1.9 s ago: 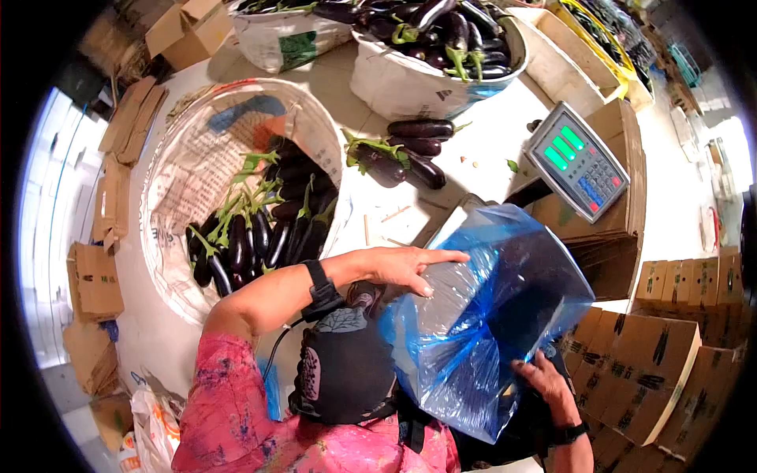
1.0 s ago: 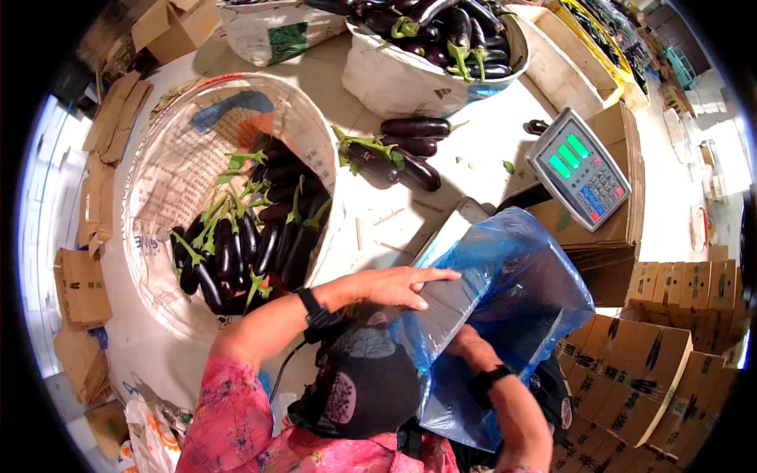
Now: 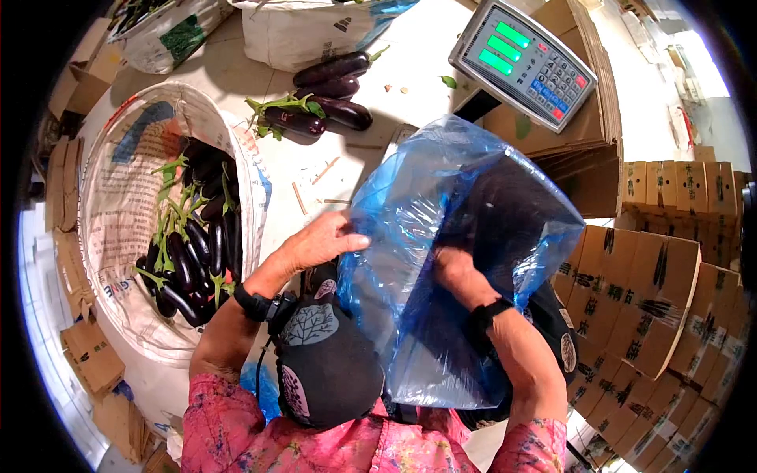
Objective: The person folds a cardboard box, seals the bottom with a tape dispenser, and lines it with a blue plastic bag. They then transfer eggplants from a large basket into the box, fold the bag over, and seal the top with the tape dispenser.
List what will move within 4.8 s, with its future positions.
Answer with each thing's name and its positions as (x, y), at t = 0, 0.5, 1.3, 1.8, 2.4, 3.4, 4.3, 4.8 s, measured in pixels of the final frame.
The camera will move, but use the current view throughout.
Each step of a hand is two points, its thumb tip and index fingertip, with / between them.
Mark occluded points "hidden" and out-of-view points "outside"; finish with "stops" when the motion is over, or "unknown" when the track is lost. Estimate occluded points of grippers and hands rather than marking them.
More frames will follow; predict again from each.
blue plastic bag: (455, 260) (465, 246) (463, 222) (457, 229) (454, 244) stops
purple eggplant: (180, 303) (180, 303) (186, 300) (162, 273) (430, 272) hidden hidden hidden
purple eggplant: (216, 246) (216, 246) (216, 246) (216, 246) (216, 246) (213, 249) (215, 232) (484, 328)
left hand: (369, 238)/(374, 228) (357, 288)/(345, 282) (184, 286)/(175, 295) (132, 263)/(151, 234) (443, 268)/(466, 170) (224, 274)/(211, 265) (187, 275)/(223, 267) (441, 294)/(466, 250)
right hand: (431, 259)/(431, 251) (430, 286)/(427, 278) (436, 287)/(426, 284) (439, 272)/(427, 266) (397, 304)/(440, 182) (440, 275)/(430, 268) (433, 260)/(435, 250) (475, 334)/(472, 279)

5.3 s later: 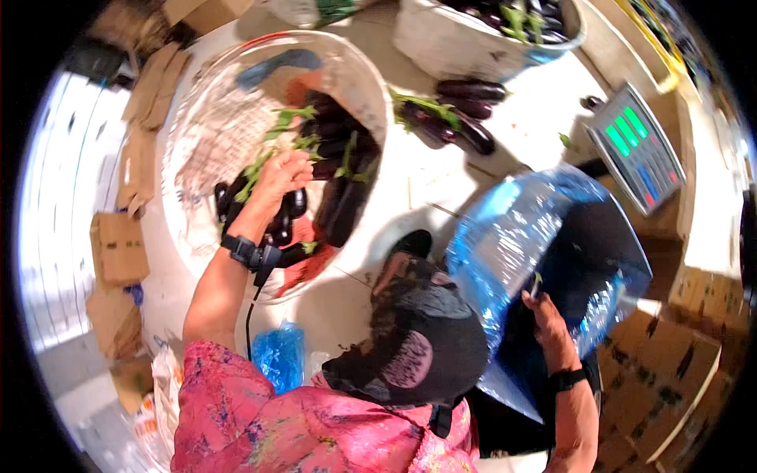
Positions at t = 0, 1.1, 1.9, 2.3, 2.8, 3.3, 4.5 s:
purple eggplant: hidden (314, 202) (502, 299) (501, 300) hidden hidden hidden
purple eggplant: (343, 213) (343, 213) (333, 194) (328, 183) (363, 143) (546, 284) (523, 328)
left hand: (302, 161)/(308, 159) (303, 180)/(325, 183) (333, 176)/(324, 176) (325, 167)/(316, 149) (339, 111)/(345, 73) (584, 283)/(598, 229) (333, 182)/(343, 177)
right hand: (526, 295)/(523, 296) (519, 298)/(517, 295) (490, 306)/(500, 306) (488, 306)/(499, 309) (532, 302)/(532, 292) (561, 307)/(575, 249) (512, 316)/(540, 296)

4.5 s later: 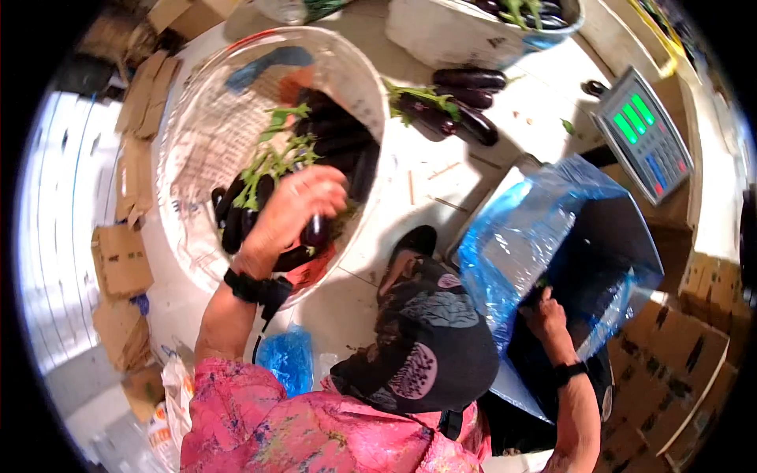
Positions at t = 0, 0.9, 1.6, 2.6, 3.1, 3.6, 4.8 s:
purple eggplant: (364, 171) (366, 168) (447, 143) (576, 270) hidden hidden hidden
slender purple eggplant: hidden (310, 207) (310, 207) (310, 207) (314, 213) (339, 205) (328, 201)
purple eggplant: hidden hidden hidden (341, 143) (341, 143) (341, 143) (305, 148)
left hand: (329, 185)/(340, 179) (367, 188)/(359, 177) (395, 174)/(426, 158) (371, 229)/(387, 215) (310, 209)/(306, 197) (336, 214)/(331, 196) (271, 159)/(279, 167)
right hand: (521, 312)/(549, 289) (524, 320)/(545, 288) (566, 287)/(574, 253) (562, 273)/(573, 265) (564, 288)/(568, 287) (562, 291)/(568, 291) (558, 293)/(564, 295)

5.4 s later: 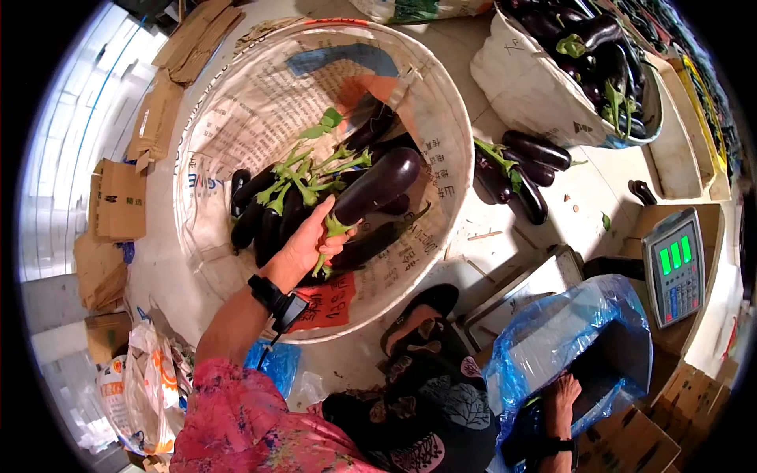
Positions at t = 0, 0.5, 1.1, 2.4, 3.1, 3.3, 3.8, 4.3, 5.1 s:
purple eggplant: (376, 187) (630, 291) (555, 380) hidden hidden hidden hidden hidden hidden
purple eggplant: hidden hidden hidden (405, 139) (611, 396) (588, 371) (557, 346) (554, 351) hidden
left hand: (331, 196)/(354, 218) (575, 318)/(569, 308) (541, 321)/(542, 308) (383, 169)/(376, 145) (597, 408)/(613, 392) (578, 389)/(582, 375) (537, 359)/(541, 347) (544, 362)/(547, 353) (294, 224)/(294, 211)
right hand: (549, 385)/(556, 381) (618, 391)/(621, 361) (577, 364)/(571, 370) (548, 357)/(581, 337) (549, 352)/(546, 357) (551, 350)/(546, 351) (553, 357)/(552, 356) (537, 364)/(541, 364) (536, 366)/(545, 370)

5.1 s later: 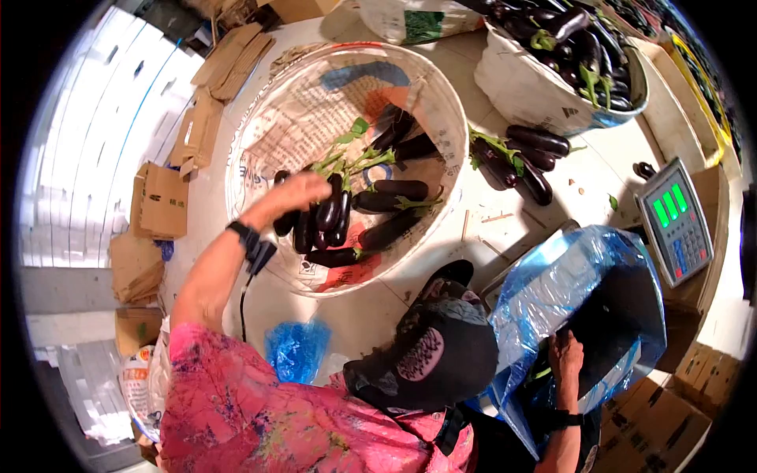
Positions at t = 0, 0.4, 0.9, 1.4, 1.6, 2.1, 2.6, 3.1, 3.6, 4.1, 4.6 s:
blue plastic bag: (577, 331) (577, 331) (577, 331) (577, 331) (577, 331) (586, 324) (576, 332) (566, 335) (567, 343) stops
open cardboard box: (584, 338) (584, 338) (584, 338) (584, 338) (584, 338) (587, 328) (579, 338) (576, 346) stops
large white sack-lined basket: (347, 168) (340, 174) (460, 171) stops
purple eggplant: hidden hidden hidden hidden hidden hidden hidden hidden (559, 315) (621, 332) (639, 384)
purple eggplant: (330, 203) (330, 203) (330, 203) (353, 200) (377, 181) (377, 181) (377, 181) hidden hidden hidden hidden
purple eggplant: hidden (293, 178) (293, 178) (293, 178) (293, 178) (301, 173) (299, 158) (420, 189) (626, 297) (636, 325) (600, 337)
left hand: (330, 193)/(330, 188) (353, 330)/(361, 301) (331, 263)/(322, 253) (355, 205)/(343, 212) (351, 195)/(349, 192) (306, 181)/(295, 165) (304, 165)/(295, 149) (412, 195)/(412, 168) (599, 311)/(629, 249) (611, 335)/(650, 305) (596, 326)/(608, 339)
right hand: (552, 336)/(562, 341) (557, 339)/(556, 345) (560, 344)/(557, 341) (559, 352)/(560, 341) (563, 355)/(557, 356) (552, 343)/(572, 323) (567, 320)/(558, 318) (541, 326)/(548, 318) (517, 346)/(521, 345) (622, 343)/(622, 336) (641, 398)/(640, 395)

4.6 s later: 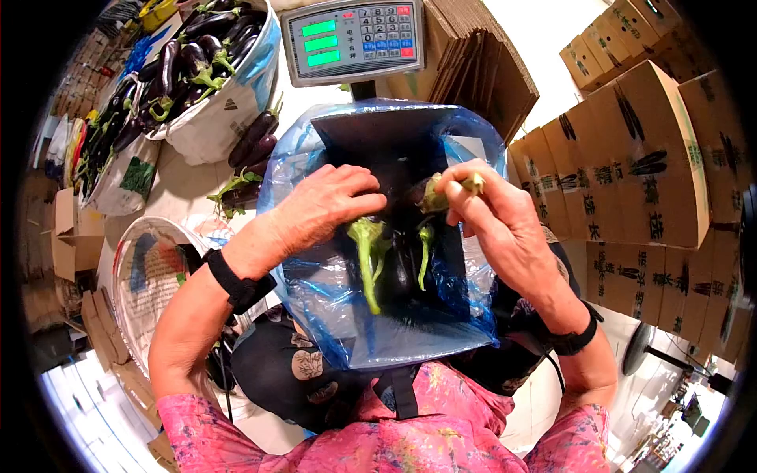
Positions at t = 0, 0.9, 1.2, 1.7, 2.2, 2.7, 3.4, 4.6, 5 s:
blue plastic bag: (388, 236) (388, 236) (388, 236) (388, 236) (388, 236) (388, 236) (388, 236) (395, 236) (408, 240)
purple eggplant: (423, 196) (397, 295) (402, 311) (423, 302) (423, 302) (423, 302) (423, 302) (425, 306) (417, 254)
purple eggplant: (364, 213) (346, 212) (354, 223) (369, 223) (373, 217) (366, 215) (364, 230) (368, 227) hidden
left hand: (351, 212)/(378, 200) (329, 223)/(363, 197) (333, 233)/(370, 212) (359, 225)/(381, 217) (356, 219)/(382, 207) (353, 218)/(373, 202) (361, 252)/(364, 245) (438, 316)/(451, 290) (417, 219)/(420, 212)
right hand: (453, 199)/(451, 196) (406, 303)/(388, 302) (416, 300)/(387, 293) (366, 226)/(374, 222) (363, 222)/(369, 218) (379, 223)/(381, 204) (389, 223)/(404, 186) (417, 165)/(419, 165) (457, 175)/(454, 174)

